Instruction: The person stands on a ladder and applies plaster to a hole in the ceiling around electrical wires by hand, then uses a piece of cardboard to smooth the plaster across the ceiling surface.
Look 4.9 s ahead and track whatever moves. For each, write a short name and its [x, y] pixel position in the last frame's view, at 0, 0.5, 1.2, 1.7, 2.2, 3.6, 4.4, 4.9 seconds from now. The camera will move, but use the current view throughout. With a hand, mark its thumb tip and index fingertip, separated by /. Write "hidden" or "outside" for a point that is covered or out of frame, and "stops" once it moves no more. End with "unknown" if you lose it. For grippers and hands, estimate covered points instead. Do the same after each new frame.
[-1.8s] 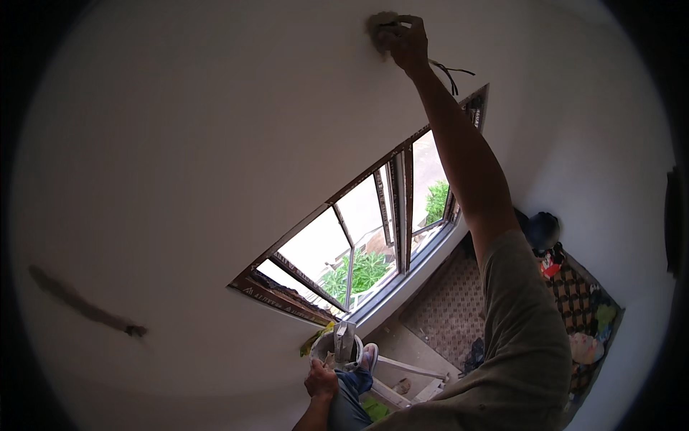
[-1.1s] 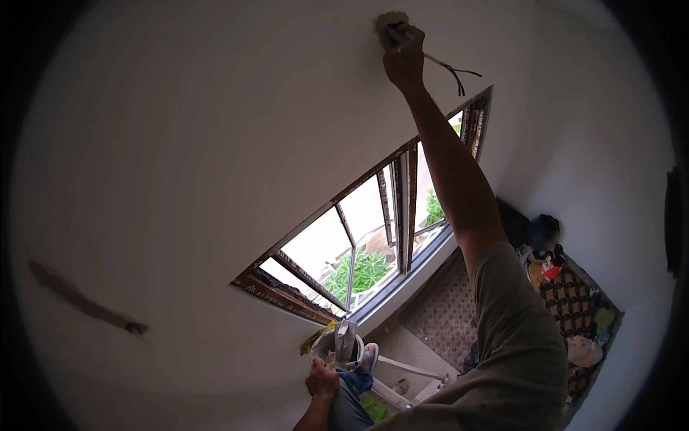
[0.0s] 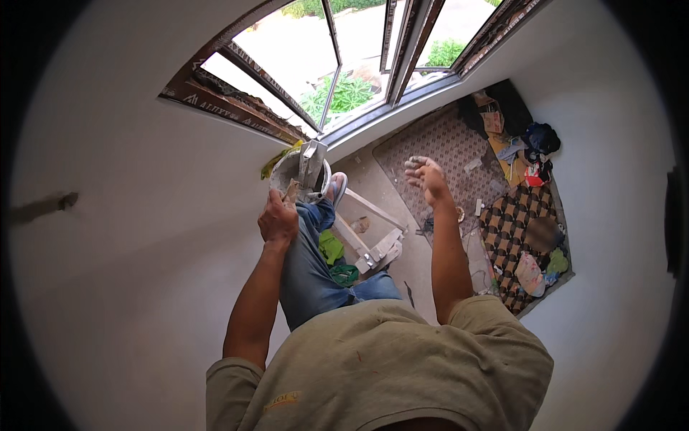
brown cardboard piece: [291, 194] [291, 220] [286, 222] [293, 220] [293, 199] stops
left hand: [288, 199]/[279, 198] [283, 222]/[280, 217] [279, 225]/[276, 225] [292, 221]/[281, 217] [296, 203]/[284, 202] stops
right hand: [418, 172]/[412, 160] [372, 261]/[371, 249] [352, 272]/[357, 263] [357, 247]/[359, 242] unknown

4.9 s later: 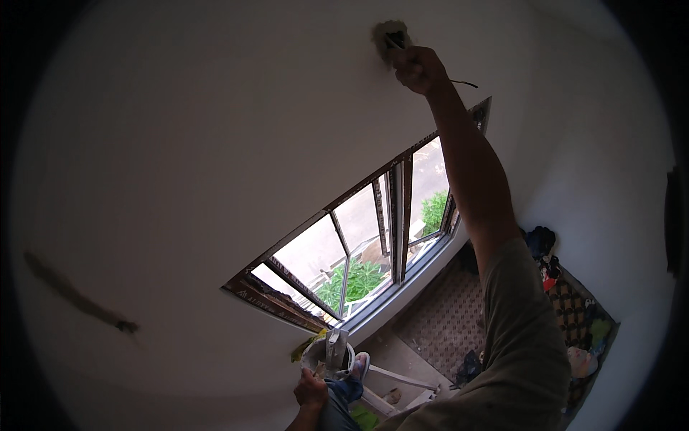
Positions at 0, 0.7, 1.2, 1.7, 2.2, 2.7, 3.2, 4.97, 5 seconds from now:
right hand: [401, 52]/[398, 52] [410, 58]/[418, 47] [394, 53]/[403, 51] [402, 55]/[391, 52] [394, 47]/[394, 51] [403, 50]/[402, 48] [397, 55]/[386, 47] [395, 323]/[394, 313] [394, 341]/[393, 333]

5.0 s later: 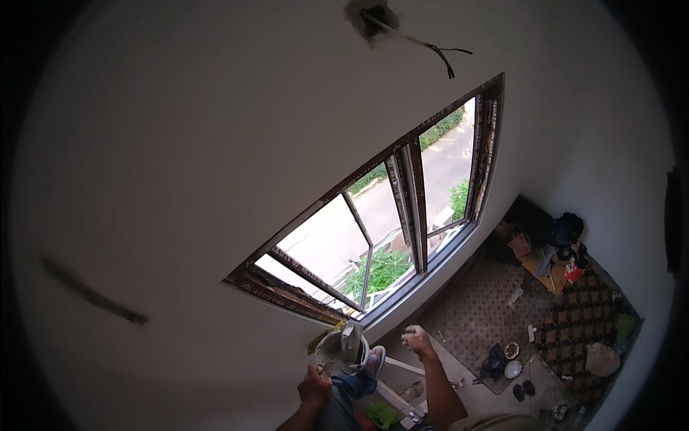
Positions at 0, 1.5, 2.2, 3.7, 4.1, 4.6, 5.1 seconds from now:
right hand: [406, 336]/[406, 328] [402, 309]/[405, 304] [377, 30]/[383, 5] [380, 42]/[375, 10] [388, 40]/[387, 13] [408, 319]/[407, 306] [401, 320]/[398, 318]

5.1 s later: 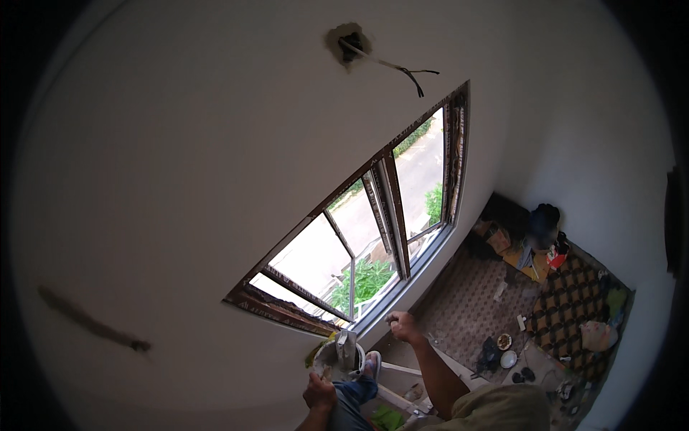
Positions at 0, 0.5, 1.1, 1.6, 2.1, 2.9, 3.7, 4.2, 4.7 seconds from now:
right hand: [391, 323]/[387, 321] [356, 61]/[358, 45] [343, 48]/[344, 36] [333, 49]/[347, 38] [336, 48]/[344, 44] [337, 49]/[344, 37] [340, 46]/[342, 38] [339, 51]/[353, 25] [337, 43]/[332, 37]

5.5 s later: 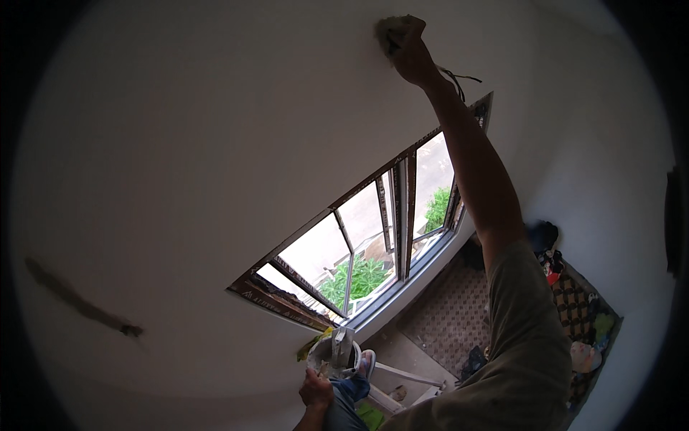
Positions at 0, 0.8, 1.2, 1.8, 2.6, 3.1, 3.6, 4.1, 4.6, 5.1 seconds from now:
right hand: [384, 41]/[400, 19] [400, 385]/[402, 378] [411, 162]/[414, 148] [423, 76]/[418, 44] [423, 65]/[416, 54] [425, 64]/[429, 66] [422, 63]/[425, 61] [427, 62]/[424, 53] [422, 68]/[423, 64] [415, 68]/[416, 63]

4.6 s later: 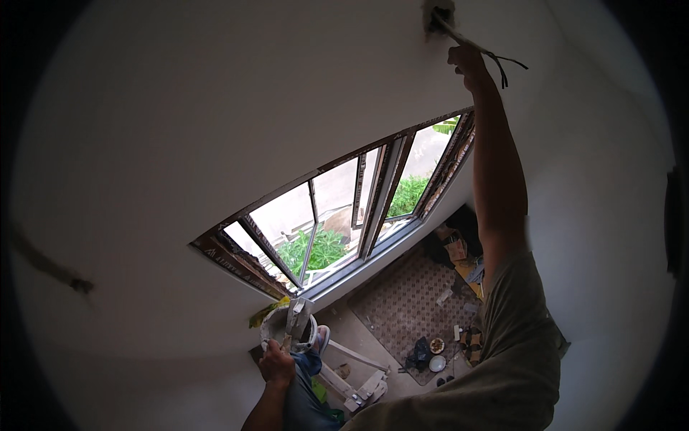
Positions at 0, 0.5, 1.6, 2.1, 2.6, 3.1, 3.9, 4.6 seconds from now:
brown cardboard piece: [285, 344] [284, 346] [283, 347] [284, 344] [277, 341] [299, 355] [390, 360] [348, 347]
left hand: [283, 349]/[276, 347] [282, 350]/[274, 348] [280, 352]/[274, 349] [281, 349]/[274, 347] [277, 344]/[269, 344] [298, 359]/[290, 358] [380, 367]/[373, 364] [343, 349]/[336, 350]
right hand: [446, 54]/[447, 52] [438, 53]/[440, 48] [431, 45]/[430, 41] [437, 199]/[425, 181] [352, 379]/[352, 375] [362, 389]/[360, 384] [361, 385]/[360, 373] [384, 393]/[383, 388]

